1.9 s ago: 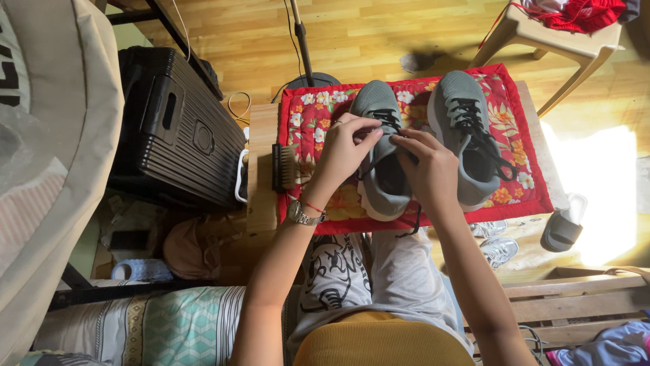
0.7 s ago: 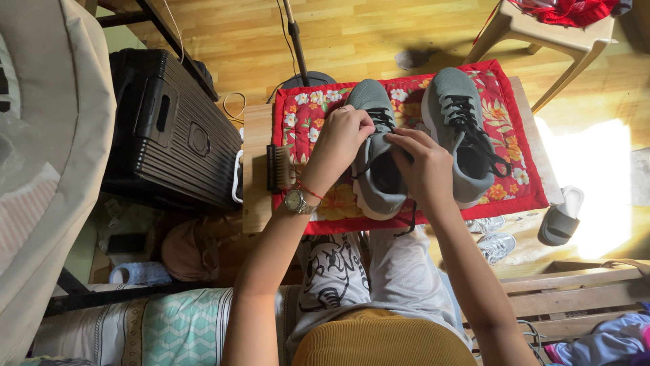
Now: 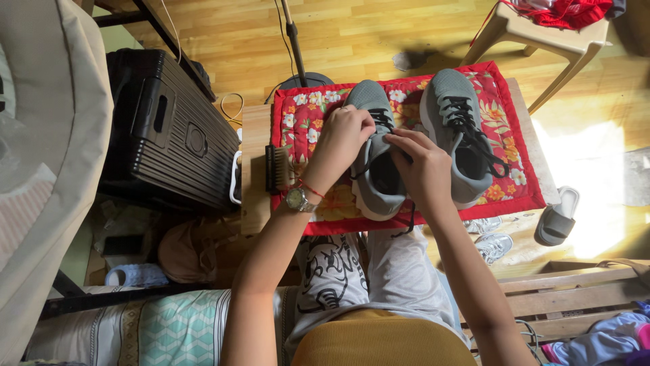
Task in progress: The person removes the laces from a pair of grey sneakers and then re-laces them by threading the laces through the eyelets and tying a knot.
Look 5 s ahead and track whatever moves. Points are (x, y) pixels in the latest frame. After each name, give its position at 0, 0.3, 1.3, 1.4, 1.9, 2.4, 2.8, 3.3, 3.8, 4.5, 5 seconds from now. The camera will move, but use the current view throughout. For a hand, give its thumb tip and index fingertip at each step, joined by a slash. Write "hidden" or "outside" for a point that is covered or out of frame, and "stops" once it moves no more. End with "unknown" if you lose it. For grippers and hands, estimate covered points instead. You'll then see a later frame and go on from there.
grey sneaker: (376, 153) (375, 153) (379, 155) (377, 155) (374, 157) (376, 156) (375, 155) (372, 150) (377, 175) (382, 151) (381, 149)
black shoelace: (381, 122) (381, 121) (381, 123) (378, 120) (375, 118) (373, 117) (380, 120) (393, 126) (408, 148) (389, 132) (396, 129)
left hand: (373, 129)/(367, 128) (376, 127)/(369, 127) (371, 126)/(369, 120) (371, 128)/(369, 119) (369, 130)/(368, 120) (369, 129)/(367, 120) (381, 136)/(371, 124) (383, 136)/(380, 121) (409, 111)/(426, 99) (373, 150)/(364, 148) (371, 140)/(375, 134)
right hand: (394, 152)/(387, 136) (393, 153)/(388, 137) (391, 128)/(389, 124) (391, 129)/(388, 129) (385, 137)/(382, 132) (381, 137)/(383, 122) (391, 118)/(403, 110) (584, 49)/(570, 52) (410, 176)/(431, 150) (478, 72)/(476, 67) (614, 27)/(614, 13)

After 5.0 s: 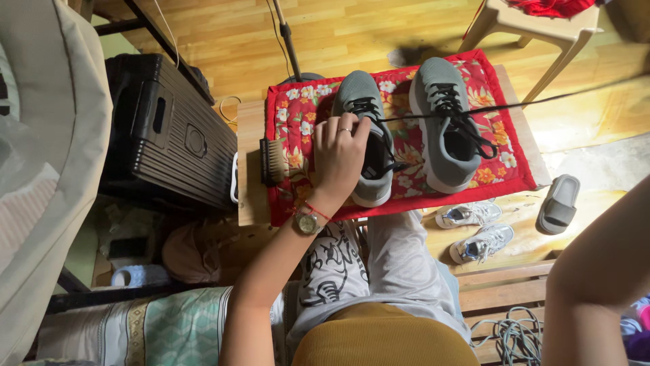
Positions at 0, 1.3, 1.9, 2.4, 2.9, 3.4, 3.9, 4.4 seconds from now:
black shoelace: (382, 118) (363, 104) (367, 109) (373, 109) (368, 109) (363, 107) stops
left hand: (360, 131)/(363, 125) (368, 143)/(374, 117) (359, 144)/(363, 136) (369, 145)/(374, 133) (370, 148)/(374, 143) (372, 147)/(374, 143) (371, 150)/(379, 137) (372, 149)/(379, 140)
right hand: (577, 11)/outside (378, 121)/(370, 108) (378, 117)/(383, 112) (389, 114)/(389, 109) (389, 115)/(380, 106) (372, 117)/(373, 114) (378, 129)/(373, 116) (370, 116)/(372, 100)

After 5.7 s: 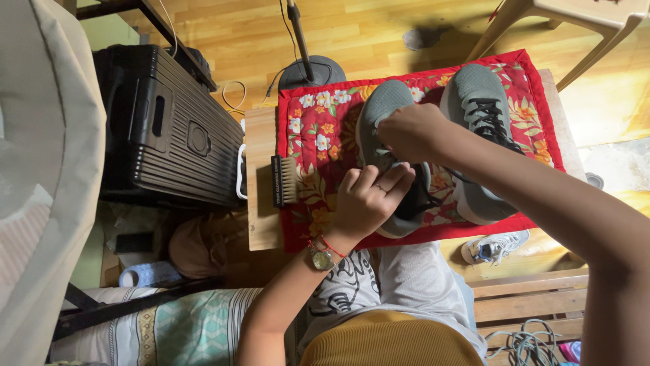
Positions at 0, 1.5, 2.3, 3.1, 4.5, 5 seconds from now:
black shoelace: (383, 140) (389, 128) (395, 134) (391, 151) (401, 137) (408, 140)
left hand: (398, 181)/(407, 171) (382, 146)/(380, 141) (369, 109)/(359, 113) (360, 160)/(355, 138) (400, 153)/(397, 149) (375, 145)/(376, 144)
right hand: (403, 150)/(403, 147) (399, 145)/(406, 127) (406, 132)/(405, 116) (395, 164)/(383, 135) (405, 170)/(413, 162) (415, 178)/(426, 165)

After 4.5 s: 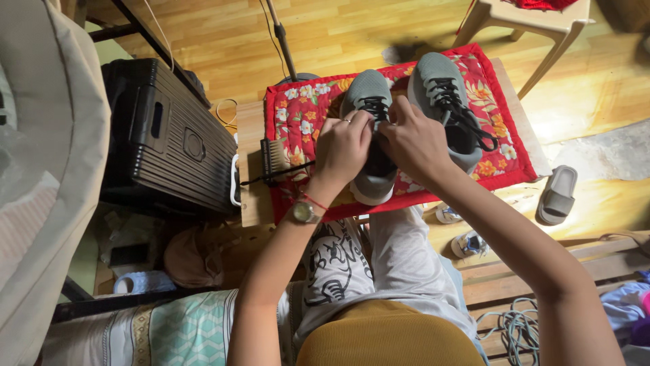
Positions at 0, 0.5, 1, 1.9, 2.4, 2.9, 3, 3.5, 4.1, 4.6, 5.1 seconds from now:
left hand: (372, 123)/(370, 122) (351, 118)/(353, 119) (322, 121)/(331, 127) (358, 132)/(358, 110) (369, 119)/(357, 122) (347, 122)/(340, 127) (351, 124)/(344, 131) (277, 106)/(284, 114) (399, 134)/(382, 130) (370, 132)/(365, 124) (369, 131)/(365, 123)
right hand: (379, 141)/(385, 133) (388, 147)/(396, 134) (437, 106)/(442, 105) (391, 140)/(398, 137) (382, 114)/(396, 103) (418, 116)/(429, 116) (416, 126)/(421, 125) (602, 52)/(602, 79) (496, 34)/(482, 39) (395, 90)/(386, 88) (374, 113)/(370, 108)

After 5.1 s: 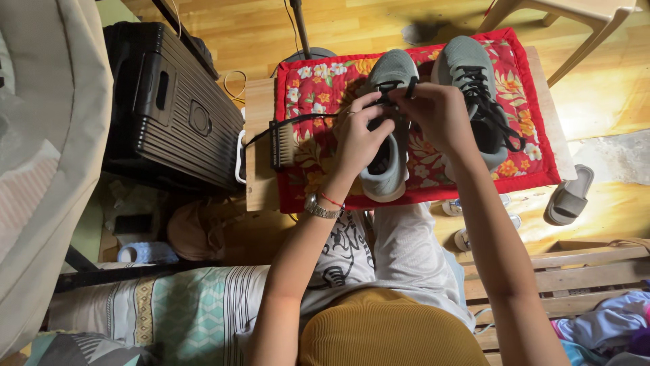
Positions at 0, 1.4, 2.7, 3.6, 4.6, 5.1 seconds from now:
left hand: (391, 120)/(388, 110) (398, 121)/(395, 112) (402, 124)/(398, 114) (392, 127)/(388, 118) (392, 133)/(387, 92) (394, 119)/(366, 112)
right hand: (400, 101)/(396, 95) (406, 109)/(422, 98) (411, 110)/(424, 91) (401, 106)/(424, 91) (414, 99)/(404, 94) (570, 168)/(537, 162)

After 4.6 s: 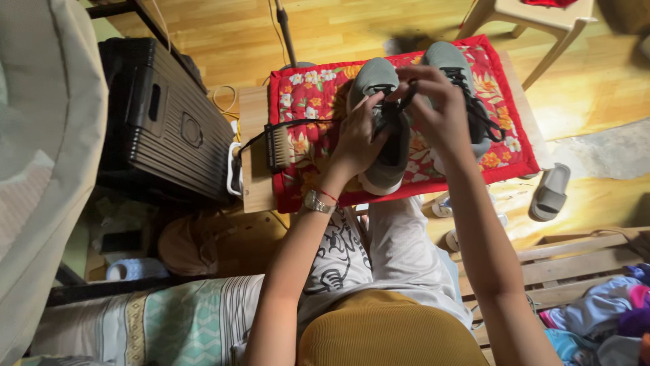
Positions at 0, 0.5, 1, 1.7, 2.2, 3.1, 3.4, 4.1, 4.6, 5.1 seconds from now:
grey sneaker: (382, 127) (381, 128) (381, 128) (382, 105) (382, 103) (378, 105) (379, 110) (381, 112) (382, 106) (386, 105)
black shoelace: (386, 105) (390, 103) (376, 84) (393, 90) (377, 91) (385, 95) (385, 96) (385, 94) (392, 96) (391, 93)
left hand: (387, 131)/(381, 92) (389, 116)/(362, 112) (376, 42)/(395, 53) (383, 140)/(387, 118) (376, 142)/(375, 134) (374, 128)/(365, 94) (375, 131)/(368, 100) (378, 130)/(369, 104) (368, 128)/(358, 100) (384, 114)/(384, 106)
right hand: (407, 95)/(398, 91) (553, 146)/(523, 144) (383, 102)/(377, 99) (469, 45)/(460, 46) (380, 105)/(381, 88) (388, 127)/(384, 109) (384, 124)/(381, 113) (385, 122)/(383, 108) (483, 99)/(478, 96) (448, 114)/(458, 89)

